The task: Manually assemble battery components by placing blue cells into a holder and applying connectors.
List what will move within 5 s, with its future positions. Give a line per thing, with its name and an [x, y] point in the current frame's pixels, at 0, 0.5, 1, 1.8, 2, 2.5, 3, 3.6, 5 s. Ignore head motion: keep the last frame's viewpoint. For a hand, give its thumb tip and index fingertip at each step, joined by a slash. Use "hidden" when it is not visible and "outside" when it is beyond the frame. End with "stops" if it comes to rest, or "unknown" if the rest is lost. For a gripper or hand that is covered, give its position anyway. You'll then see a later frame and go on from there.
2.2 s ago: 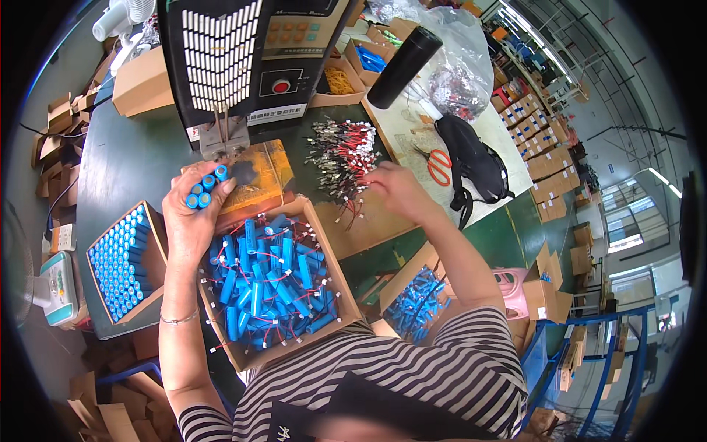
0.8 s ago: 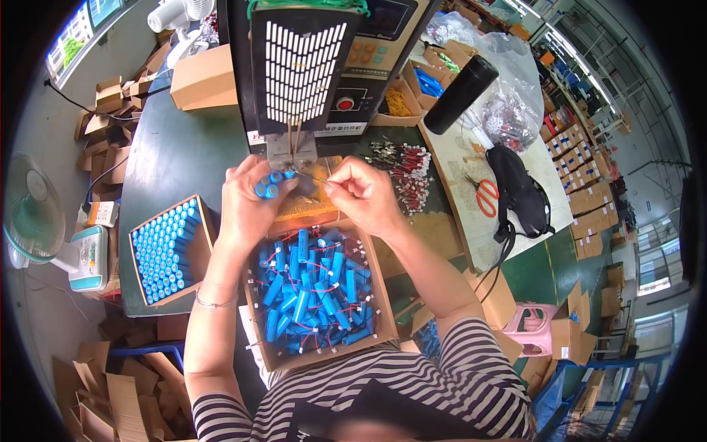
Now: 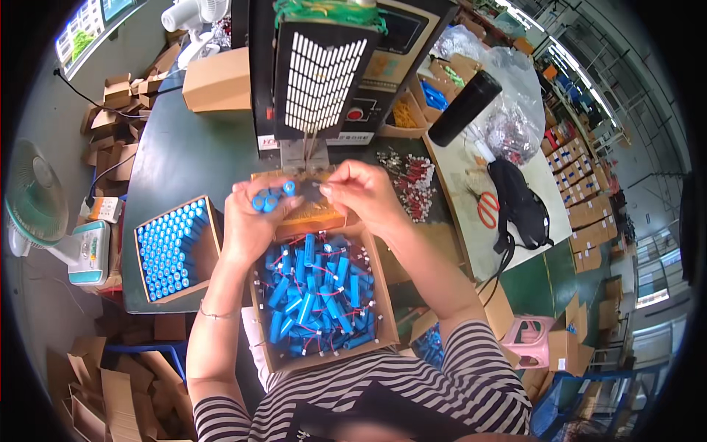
bunch of blue battery cells: [271, 199] [280, 190] [285, 195] [269, 210] [269, 209] [266, 207] [264, 205] [279, 196] [264, 212]
red and black connector wire: hidden hidden hidden [404, 237] [412, 237] [433, 237] [436, 216] [330, 195] [343, 201]
left hand: [297, 202]/[284, 187] [301, 194]/[285, 192] [299, 198]/[287, 192] [302, 210]/[293, 199] [295, 211]/[297, 189] [298, 206]/[286, 189] [297, 207]/[286, 190] [303, 198]/[294, 185] [300, 209]/[294, 196]
right hand: [323, 190]/[329, 190] [308, 186]/[314, 189] [311, 187]/[316, 190] [416, 243]/[420, 240] [428, 243]/[430, 241] [447, 235]/[451, 233] [436, 222]/[438, 223] [337, 199]/[341, 203] [349, 202]/[347, 199]

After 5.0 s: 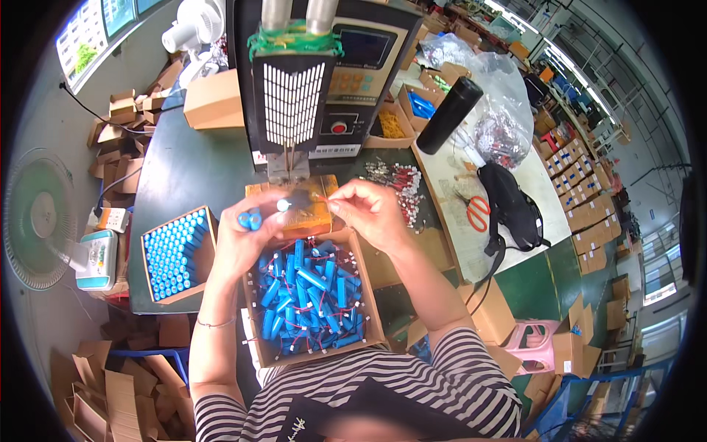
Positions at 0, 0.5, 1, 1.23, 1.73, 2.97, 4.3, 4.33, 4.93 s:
bunch of blue battery cells: [255, 217] [265, 201] [268, 196] [269, 195] [255, 227] [278, 255] [272, 207] [273, 207] [277, 196]
red and black connector wire: [327, 206] [299, 197] [298, 189] [300, 190] hidden hidden hidden hidden hidden
red and black connector wire: hidden hidden hidden hidden [414, 231] [323, 234] [327, 205] [326, 204] [323, 194]
left hand: [287, 213]/[282, 202] [287, 201]/[278, 193] [291, 195]/[274, 195] [290, 196]/[275, 195] [291, 229]/[286, 215] [302, 248]/[297, 245] [287, 210]/[285, 192] [288, 210]/[285, 192] [293, 198]/[290, 187]
right hand: [332, 206]/[331, 203] [302, 198]/[307, 199] [298, 191]/[303, 194] [299, 194]/[301, 194] [423, 235]/[424, 230] [344, 236]/[333, 227] [331, 201]/[327, 203] [330, 199]/[326, 201] [323, 187]/[322, 188]

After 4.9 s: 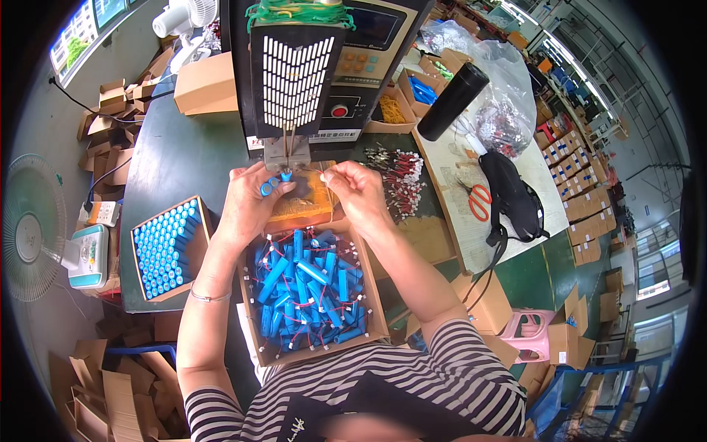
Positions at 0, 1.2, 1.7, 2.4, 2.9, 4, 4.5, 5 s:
bunch of blue battery cells: [274, 183] [257, 209] [258, 193] [275, 182] [272, 186] [269, 189] [272, 194] [273, 184]
red and black connector wire: [323, 181] [315, 187] [305, 200] [303, 175] [301, 177] hidden hidden hidden
red and black connector wire: hidden hidden hidden hidden hidden [410, 227] [310, 191] [309, 180]
left hand: [291, 186]/[287, 174] [281, 206]/[277, 193] [272, 193]/[267, 178] [288, 187]/[285, 172] [286, 190]/[280, 178] [279, 195]/[273, 177] [285, 196]/[283, 182] [285, 185]/[281, 175]
right hand: [322, 174]/[322, 175] [320, 186]/[321, 185] [307, 198]/[312, 201] [304, 172]/[307, 179] [303, 173]/[304, 182] [409, 232]/[407, 226] [316, 198]/[325, 200] [315, 190]/[322, 193]

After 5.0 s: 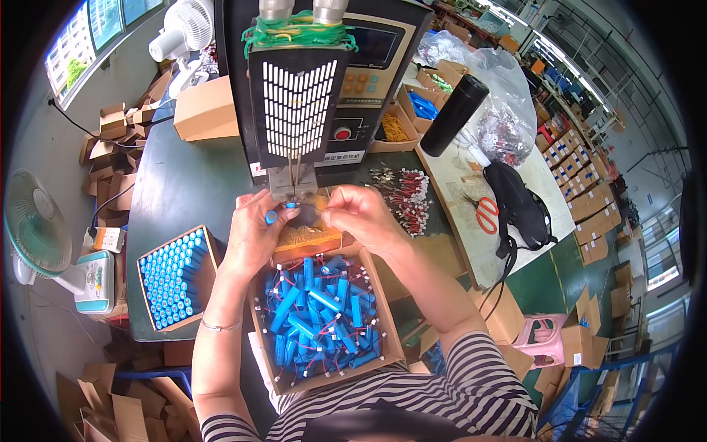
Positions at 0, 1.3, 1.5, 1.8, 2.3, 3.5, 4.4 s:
bunch of blue battery cells: [279, 212] [259, 237] [248, 254] [261, 230] [283, 210] [279, 209] [240, 231]
red and black connector wire: [316, 207] [307, 225] [315, 252] [309, 233] [306, 204] [303, 200] hidden
left hand: [292, 213]/[288, 203] [266, 236]/[262, 220] [267, 237]/[268, 228] [277, 231]/[269, 215] [295, 212]/[288, 204] [293, 213]/[286, 204] [256, 231]/[259, 223]
right hand: [322, 216]/[330, 219] [323, 228]/[328, 227] [329, 252]/[333, 251] [315, 235]/[316, 238] [312, 207]/[314, 211] [308, 205]/[311, 208] [413, 245]/[415, 244]

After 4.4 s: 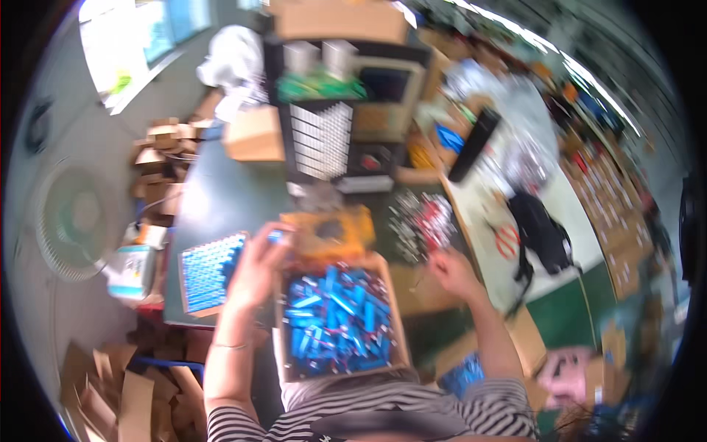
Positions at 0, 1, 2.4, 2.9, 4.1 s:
bunch of blue battery cells: [276, 236] [312, 223] [322, 216] [301, 226] [324, 222]
red and black connector wire: [429, 259] [418, 241] [349, 227] [347, 259] [337, 218]
left hand: [289, 238]/[293, 232] [317, 232]/[311, 224] [328, 223]/[322, 218] [306, 242]/[304, 229] [325, 229]/[321, 221]
right hand: [434, 267]/[436, 266] [415, 246]/[420, 246] [357, 232]/[361, 231] [355, 260]/[360, 257] [339, 220]/[344, 221]

